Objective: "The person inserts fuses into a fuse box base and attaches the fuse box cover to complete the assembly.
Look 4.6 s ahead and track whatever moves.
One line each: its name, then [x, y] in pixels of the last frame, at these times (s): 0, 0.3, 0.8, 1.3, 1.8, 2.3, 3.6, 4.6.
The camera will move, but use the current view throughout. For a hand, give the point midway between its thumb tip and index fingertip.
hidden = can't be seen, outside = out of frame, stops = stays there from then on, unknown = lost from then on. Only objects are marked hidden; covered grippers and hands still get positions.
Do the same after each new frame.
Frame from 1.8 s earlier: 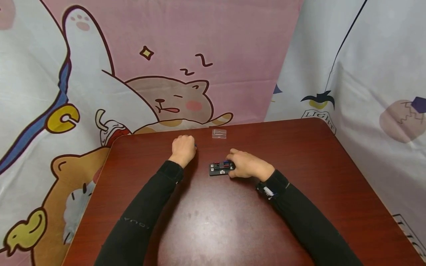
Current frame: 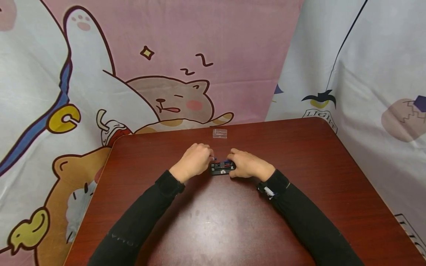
left hand: [212, 160] [215, 164] [215, 166] stops

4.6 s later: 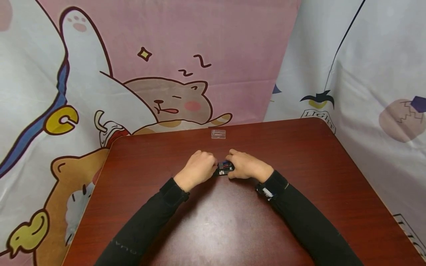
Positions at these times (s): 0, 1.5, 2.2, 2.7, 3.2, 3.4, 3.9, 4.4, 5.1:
right hand: [226, 170] [226, 170] [226, 170] [228, 163] [229, 138] [228, 133] [222, 131] [220, 134] [224, 136]

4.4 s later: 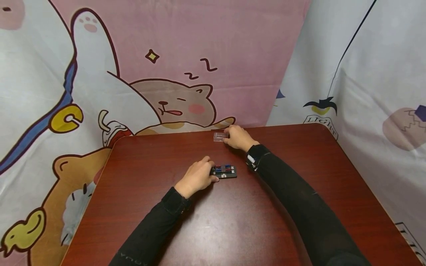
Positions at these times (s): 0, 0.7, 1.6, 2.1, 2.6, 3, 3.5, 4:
clear plastic fuse box cover: [220, 137] [224, 139] [225, 157] [224, 165] stops
left hand: [216, 175] [216, 175] [216, 175] [216, 175] [218, 166] stops
right hand: [223, 137] [227, 139] [229, 158] [228, 167] stops

